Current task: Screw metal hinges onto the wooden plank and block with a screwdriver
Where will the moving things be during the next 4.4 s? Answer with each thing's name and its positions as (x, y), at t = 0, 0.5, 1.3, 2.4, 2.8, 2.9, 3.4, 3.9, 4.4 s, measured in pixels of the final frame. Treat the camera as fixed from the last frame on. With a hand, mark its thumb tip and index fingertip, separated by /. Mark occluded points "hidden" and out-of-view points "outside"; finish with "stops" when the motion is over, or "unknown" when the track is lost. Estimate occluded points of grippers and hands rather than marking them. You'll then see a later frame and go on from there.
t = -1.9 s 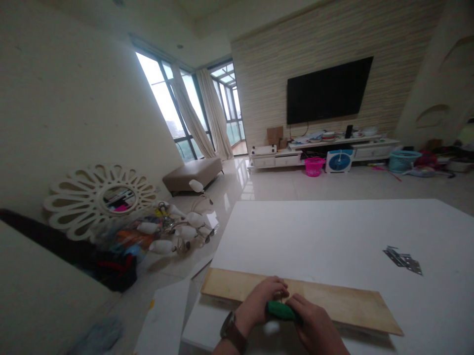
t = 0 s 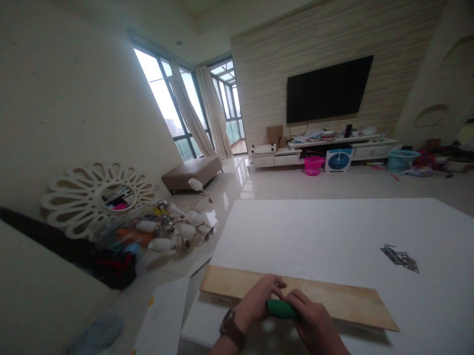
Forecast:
green-handled screwdriver: (281, 309) (311, 295) outside (348, 332) (374, 327) (381, 330) (378, 332) (379, 332) outside
small metal hinge: hidden hidden (289, 284) (325, 346) (362, 352) (367, 354) (362, 351) (367, 352) outside
small wooden block: hidden (294, 302) (294, 302) (294, 302) (294, 302) (294, 302) (304, 313) (297, 307) (296, 305)
left hand: (282, 310)/(285, 305) (291, 305)/(290, 304) (290, 282)/(288, 286) (329, 345)/(324, 342) (316, 321)/(317, 318) (311, 314)/(312, 313) (301, 302)/(304, 301) (283, 293)/(286, 287) (285, 309)/(293, 297)
right hand: (298, 317)/(280, 307) (319, 302)/(309, 295) (351, 354)/(334, 351) (332, 344)/(331, 341) (365, 345)/(366, 345) (370, 348)/(373, 352) (370, 349)/(373, 354) (374, 344)/(374, 348) outside

